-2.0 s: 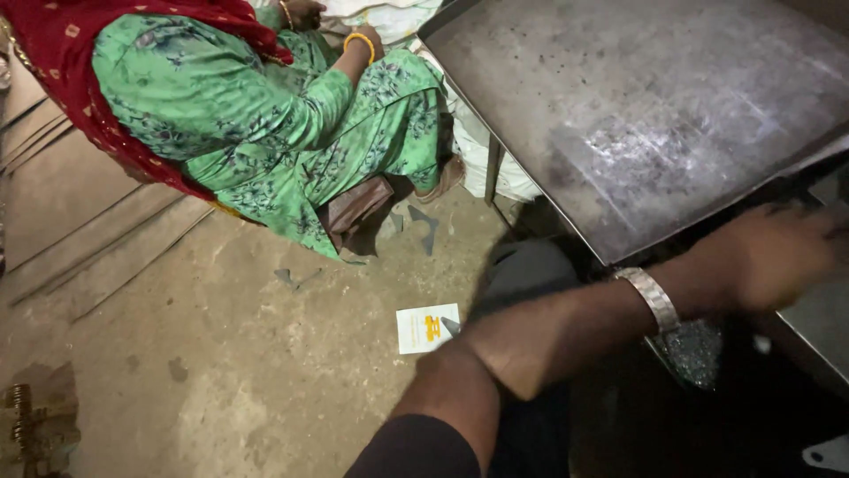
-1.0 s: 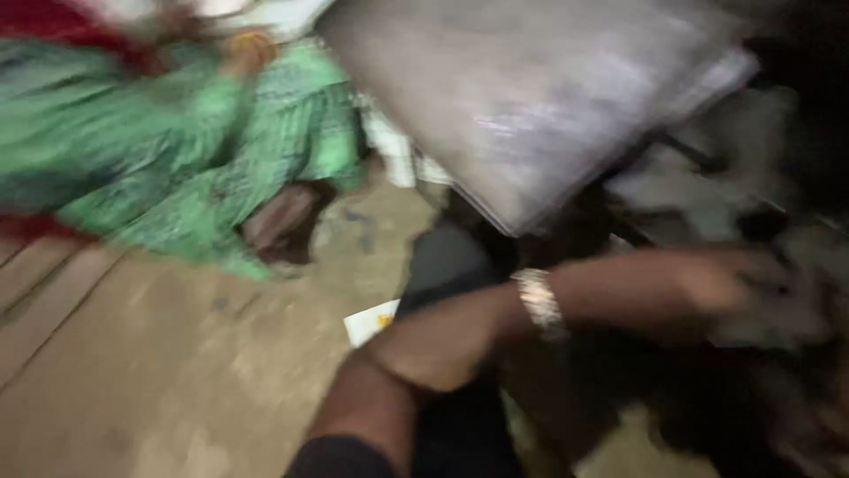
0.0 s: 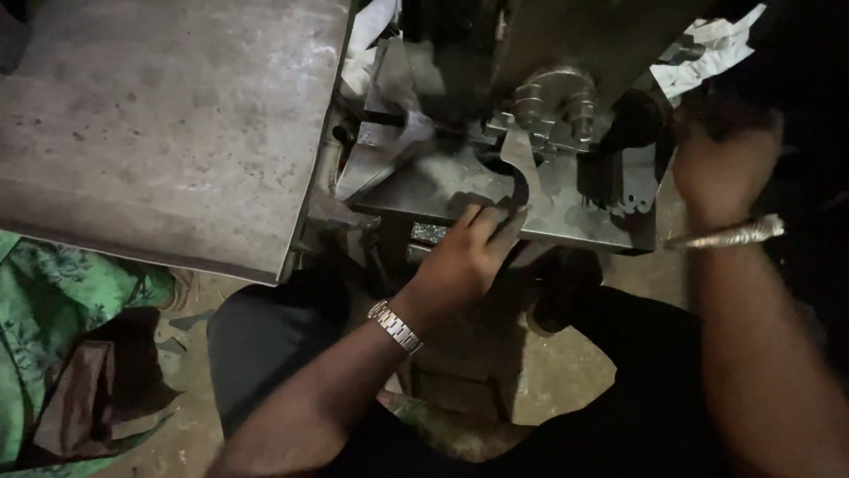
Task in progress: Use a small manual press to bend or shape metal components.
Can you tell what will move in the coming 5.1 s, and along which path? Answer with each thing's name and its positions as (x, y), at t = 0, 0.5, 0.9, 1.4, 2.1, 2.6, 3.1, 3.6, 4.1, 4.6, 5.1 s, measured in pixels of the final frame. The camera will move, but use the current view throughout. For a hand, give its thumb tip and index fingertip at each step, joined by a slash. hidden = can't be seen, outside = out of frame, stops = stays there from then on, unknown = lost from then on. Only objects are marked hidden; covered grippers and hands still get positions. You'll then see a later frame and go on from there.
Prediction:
flat curved metal plate: (531, 189) (524, 196) (524, 221) (519, 195) (660, 196) (646, 162) (646, 162) (646, 162) (646, 162) (646, 162) hidden
flat curved metal plate: (414, 130) (414, 130) (414, 130) (414, 130) (523, 184) (524, 180) (522, 188) (525, 204) (522, 198) (598, 229) (655, 171)
flat curved metal plate: hidden hidden hidden hidden (399, 127) (399, 127) (399, 127) (399, 127) (404, 119) (530, 194) (530, 186)
left hand: (502, 247)/(519, 214) (517, 256)/(521, 228) (381, 159)/(378, 118) (380, 175)/(383, 129) (505, 248)/(512, 214) (506, 249)/(510, 208) (512, 253)/(516, 226) (373, 163)/(373, 123) (391, 174)/(394, 130) (501, 246)/(512, 210) (497, 243)/(512, 204)
right hand: (689, 121)/(693, 112) (531, 250)/(519, 204) (542, 209)/(525, 219) (539, 166)/(516, 188) (695, 181)/(683, 194) (685, 117)/(700, 117) (527, 258)/(517, 204) (540, 183)/(523, 208) (537, 168)/(517, 182) (625, 224)/(623, 217) (682, 114)/(691, 120)

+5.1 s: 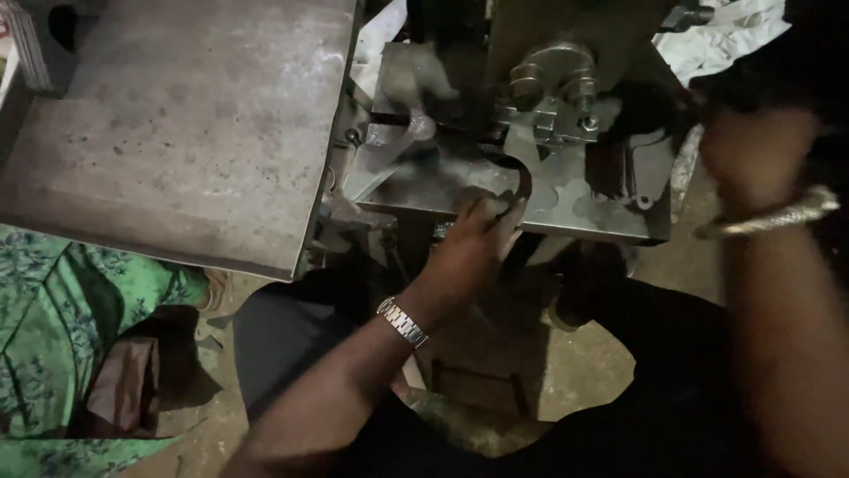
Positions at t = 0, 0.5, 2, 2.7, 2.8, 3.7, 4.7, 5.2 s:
flat curved metal plate: (535, 183) (536, 190) (550, 219) (655, 163) (655, 163) (655, 163) (655, 163) hidden
flat curved metal plate: (417, 130) (417, 130) (505, 203) (540, 185) (540, 183) (549, 221) (564, 230) (668, 152)
flat curved metal plate: hidden hidden (418, 129) (418, 129) (418, 129) (418, 129) (510, 198) (540, 189)
left hand: (506, 241)/(520, 201) (523, 247)/(529, 208) (480, 243)/(488, 228) (515, 238)/(528, 203) (500, 243)/(527, 200) (407, 196)/(394, 141) (473, 239)/(489, 207) (520, 245)/(527, 216)
right hand: (701, 100)/(712, 105) (570, 229)/(562, 205) (570, 215)/(566, 220) (693, 92)/(713, 94) (694, 98)/(728, 94) (556, 214)/(551, 222) (583, 220)/(577, 227) (752, 137)/(747, 134)

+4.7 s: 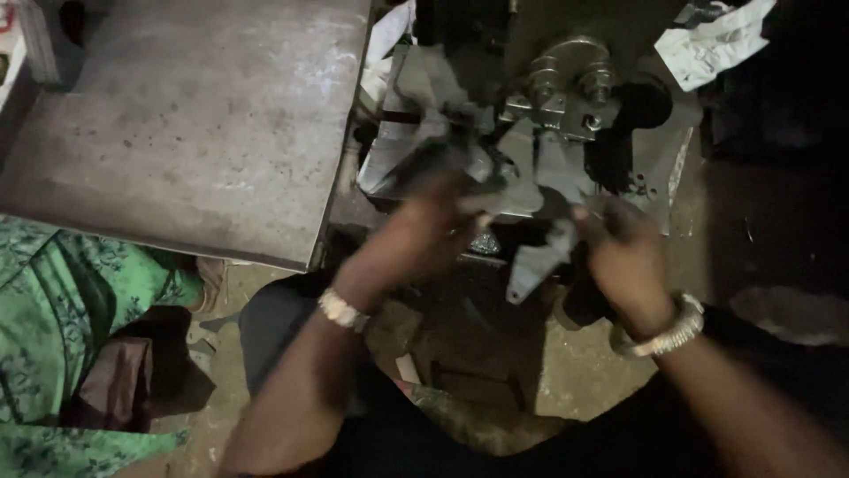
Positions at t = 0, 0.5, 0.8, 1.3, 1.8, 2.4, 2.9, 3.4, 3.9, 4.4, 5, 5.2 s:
flat curved metal plate: (564, 219) (660, 146) (660, 146) (660, 146) (660, 146) (660, 146) (660, 146) hidden hidden hidden hidden hidden
flat curved metal plate: (515, 186) (541, 179) (535, 170) (535, 213) (532, 180) (519, 189) (513, 169) (679, 188) hidden hidden hidden hidden
thick stack of metal plates: (647, 165) (647, 165) (647, 165) (647, 165) (647, 165) (647, 165) (647, 165) (647, 165) (647, 165) (633, 142) (566, 125) (562, 133)
left hand: (480, 225)/(496, 193) (523, 232)/(529, 206) (514, 231)/(527, 193) (540, 251)/(540, 204) (384, 145)/(385, 130) (429, 194)/(402, 206) (449, 200)/(444, 183) (472, 218)/(456, 201) (598, 229)/(589, 211) (670, 141)/(678, 119) (540, 148)/(575, 94) (543, 146)/(536, 125)
right hand: (584, 208)/(577, 215) (737, 132)/(733, 130) unknown

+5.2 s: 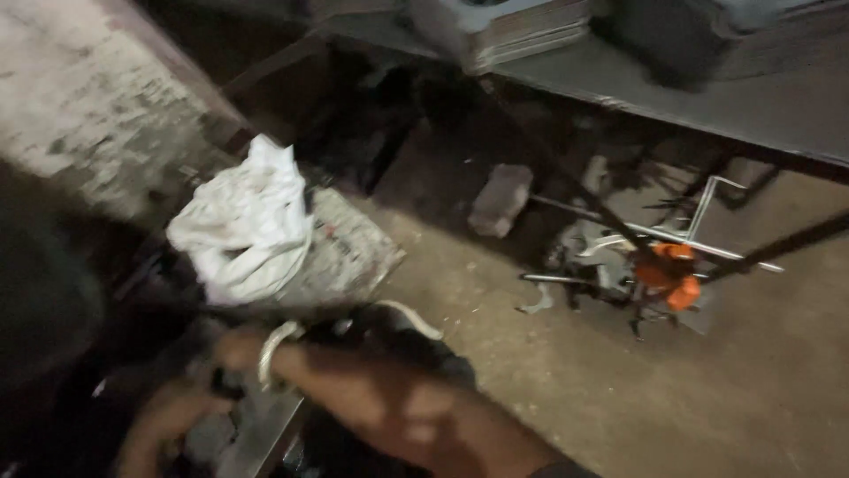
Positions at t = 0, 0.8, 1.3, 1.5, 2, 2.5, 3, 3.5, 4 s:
thick stack of metal plates: (212, 398) (223, 370) (202, 409) (210, 413) (225, 406) (228, 403) (221, 411) (225, 407) (227, 397)
left hand: (228, 402)/(217, 388) (233, 391)/(221, 378) (181, 435)/(138, 404) (166, 430)/(160, 406) (166, 415)/(178, 393) (160, 412)/(176, 389) (173, 419)/(170, 401) (166, 410)/(175, 385) (195, 406)/(170, 371)
right hand: (243, 297)/(251, 291) (185, 324)/(184, 344) (161, 377)/(181, 360) (172, 413)/(181, 366) (191, 423)/(193, 363) (194, 420)/(181, 378) (179, 428)/(167, 389) (161, 450)/(137, 407) (179, 428)/(202, 357)

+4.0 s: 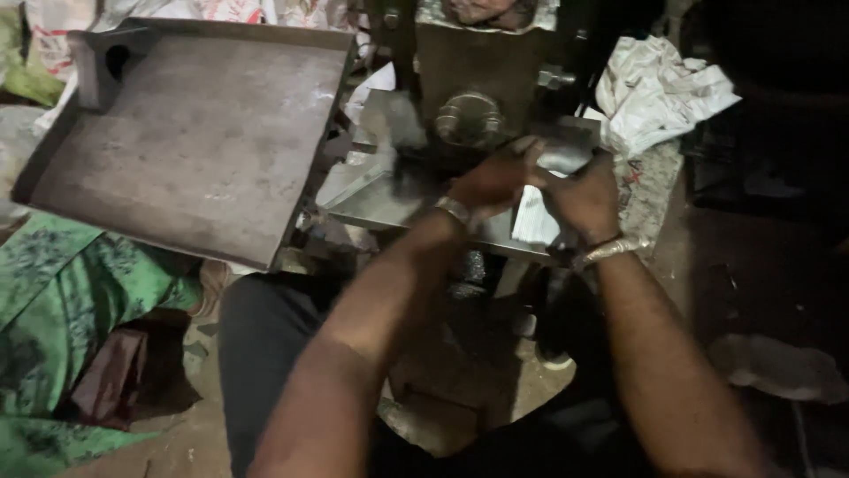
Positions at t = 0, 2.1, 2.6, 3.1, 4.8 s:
thick stack of metal plates: (548, 193) hidden hidden (579, 188) outside
left hand: (549, 176)/(556, 134) outside outside (451, 264)/(452, 260) unknown

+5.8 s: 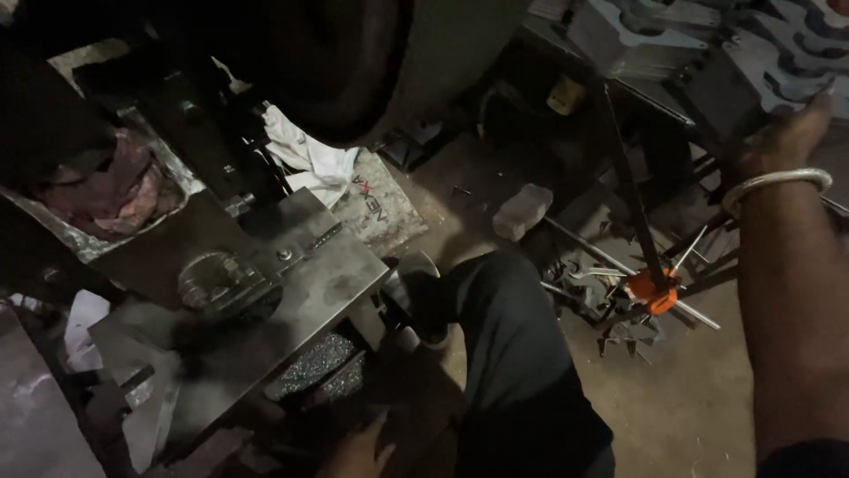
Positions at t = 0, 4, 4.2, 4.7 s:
small stack of metal plates: hidden outside outside (110, 369)
left hand: (389, 446)/(382, 413) outside (45, 471)/outside (136, 358)/(67, 357)
right hand: (832, 91)/(800, 88) (489, 225)/(491, 224) (495, 246)/(497, 247) (518, 256)/(511, 251)

